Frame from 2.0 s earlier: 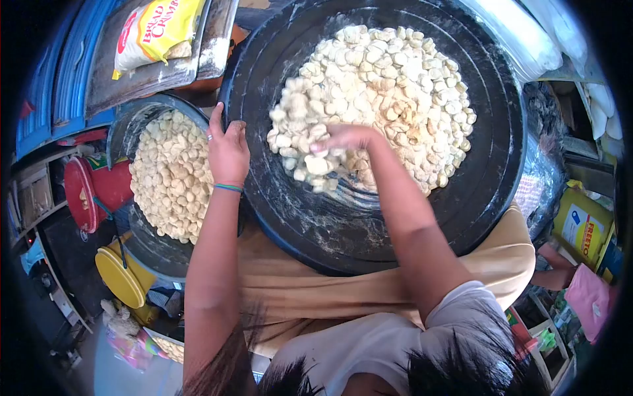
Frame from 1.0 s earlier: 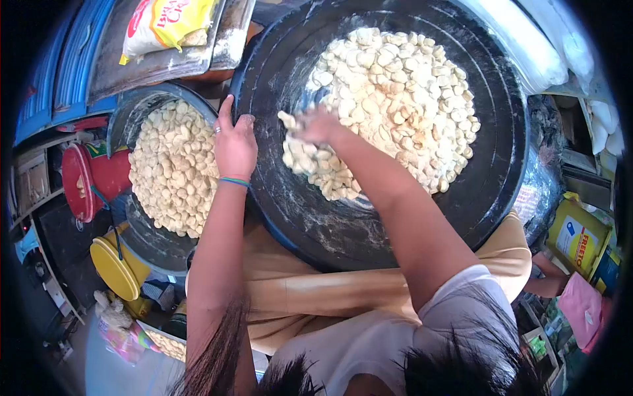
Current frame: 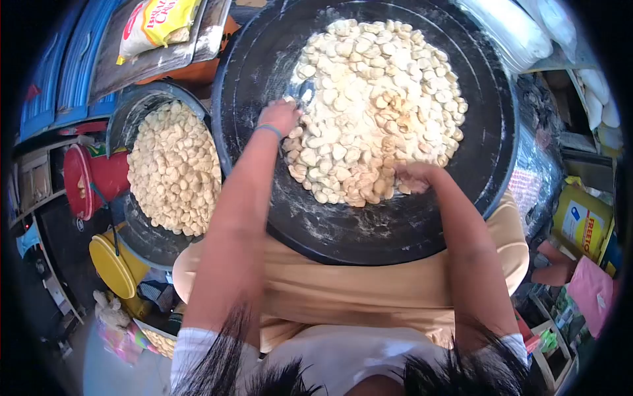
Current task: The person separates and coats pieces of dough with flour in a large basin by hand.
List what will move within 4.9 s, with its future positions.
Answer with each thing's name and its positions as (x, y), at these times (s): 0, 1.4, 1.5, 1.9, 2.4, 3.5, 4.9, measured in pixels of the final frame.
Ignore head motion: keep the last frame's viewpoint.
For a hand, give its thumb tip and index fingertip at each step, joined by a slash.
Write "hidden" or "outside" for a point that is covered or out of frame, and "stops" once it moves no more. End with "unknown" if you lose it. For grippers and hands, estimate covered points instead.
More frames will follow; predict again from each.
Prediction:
handful of floured dough pieces: (331, 168) (326, 189) (333, 191) (336, 196) (339, 205) (348, 209) (343, 192)
left hand: (298, 111)/(291, 110) (326, 144)/(321, 154) (341, 154)/(329, 166) (345, 163)/(341, 166) (328, 154)/(325, 165) (350, 173)/(341, 184) (322, 142)/(309, 134)
right hand: (389, 167)/(401, 182) (371, 164)/(359, 181) (379, 166)/(368, 182) (375, 165)/(368, 182) (356, 173)/(348, 179) (358, 178)/(349, 184) (344, 179)/(356, 174)

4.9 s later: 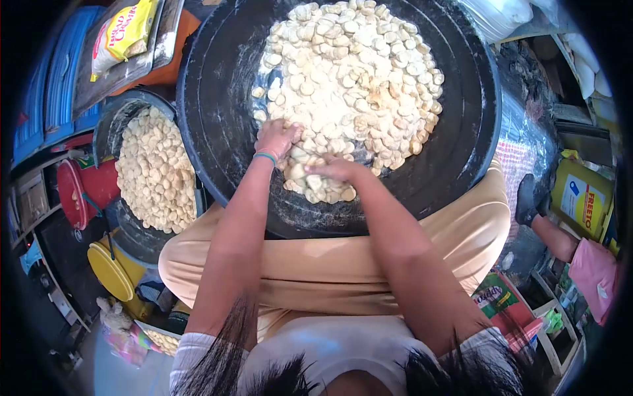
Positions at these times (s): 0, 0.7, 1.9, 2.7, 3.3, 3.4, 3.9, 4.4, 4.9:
handful of floured dough pieces: (316, 176) (317, 185) (315, 187) (313, 184) (119, 196) (125, 183) hidden hidden hidden
left hand: (291, 127)/(279, 122) (315, 143)/(307, 148) (311, 143)/(315, 165) (310, 190)/(306, 159) (92, 185)/(100, 174) (101, 188)/(106, 184) (280, 91)/(278, 88) (288, 109)/(281, 108) (346, 176)/(336, 174)
right hand: (313, 163)/(329, 156) (318, 162)/(325, 162) (335, 153)/(331, 158) (317, 199)/(315, 169) (109, 213)/(122, 172) (129, 204)/(138, 169) (353, 162)/(364, 172) (312, 134)/(300, 151) (373, 70)/(388, 65)

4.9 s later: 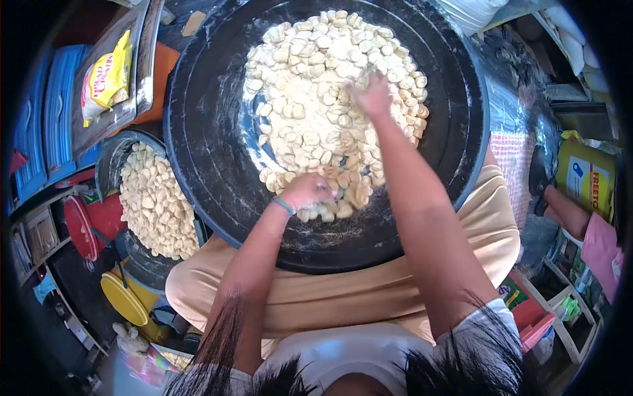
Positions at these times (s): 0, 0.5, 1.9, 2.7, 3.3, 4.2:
small clump of dough pieces: (362, 84) (308, 151) (279, 192) hidden hidden hidden
left hand: (334, 196)/(325, 194) (296, 153)/(310, 146) (266, 150)/(300, 168) (189, 129)/(175, 108) (184, 123)/(174, 103) (183, 125)/(173, 105)
right hand: (351, 84)/(366, 75) (308, 157)/(298, 136) (284, 184)/(281, 167) (293, 194)/(288, 188) (306, 157)/(300, 142) (309, 111)/(308, 98)

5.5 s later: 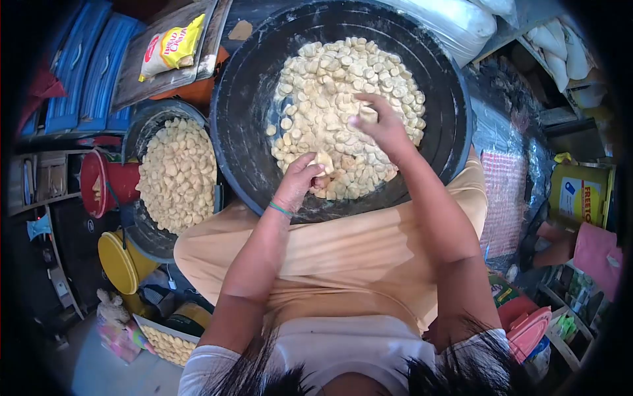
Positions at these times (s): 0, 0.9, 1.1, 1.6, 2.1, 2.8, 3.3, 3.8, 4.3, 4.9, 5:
left hand: (323, 163)/(324, 157) (240, 136)/(225, 119) (240, 135)/(224, 119) (233, 134)/(225, 121) stops
right hand: (351, 122)/(352, 104) (329, 139)/(340, 128) (334, 158)/(330, 149) (339, 171)/(333, 151) (370, 121)/(372, 120) (370, 98)/(369, 99) (379, 101)/(381, 100) (346, 131)/(346, 124) (378, 123)/(381, 120) (392, 110)/(395, 107) (383, 108)/(387, 105)

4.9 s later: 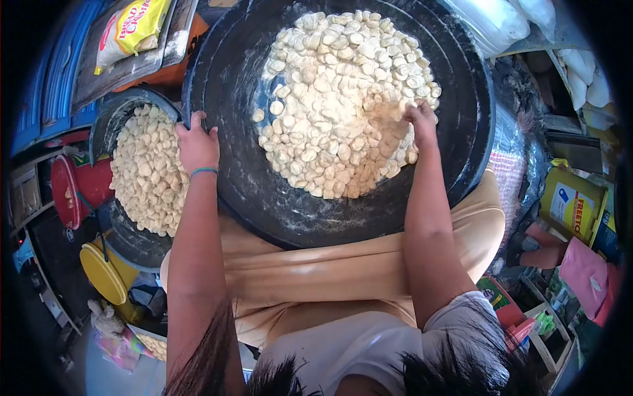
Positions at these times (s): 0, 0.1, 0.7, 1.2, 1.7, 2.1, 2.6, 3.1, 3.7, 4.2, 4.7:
right hand: (407, 104)/(410, 101) (401, 105)/(403, 100) (376, 123)/(386, 116) (339, 128)/(342, 117) (297, 137)/(290, 132) (304, 168)/(300, 160) (296, 171)/(292, 170) (303, 140)/(306, 133) (332, 146)/(339, 141) (318, 128)/(320, 122) (284, 172)/(273, 156)

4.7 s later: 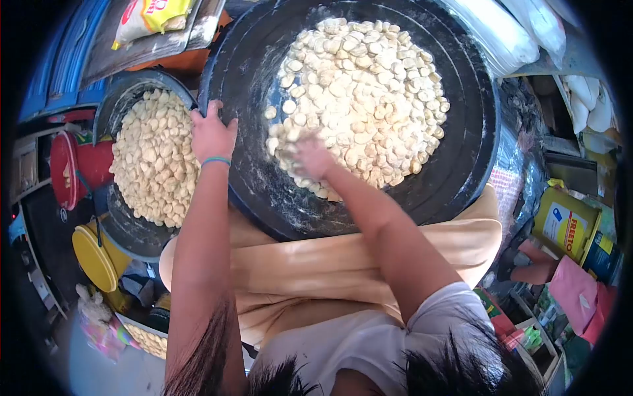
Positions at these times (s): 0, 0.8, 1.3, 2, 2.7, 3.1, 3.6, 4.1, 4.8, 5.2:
handful of floured dough pieces: hidden hidden hidden hidden hidden (318, 167) (314, 180) (315, 183) (322, 196) (326, 198)
left hand: (233, 121)/(219, 105) (231, 116)/(217, 107) (230, 116)/(218, 106) (230, 118)/(218, 107) (234, 113)/(222, 98) (297, 115)/(281, 103) (329, 167)/(311, 156) (327, 143)/(306, 137) (329, 161)/(317, 160) (333, 175)/(323, 176)
right hand: (292, 170)/(283, 154) (306, 136)/(294, 125) (293, 156)/(286, 141) (327, 98)/(321, 101) (336, 211)/(323, 199) (341, 182)/(357, 183) (330, 169)/(351, 179) (319, 168)/(337, 163) (339, 169)/(334, 167) (328, 182)/(335, 181)

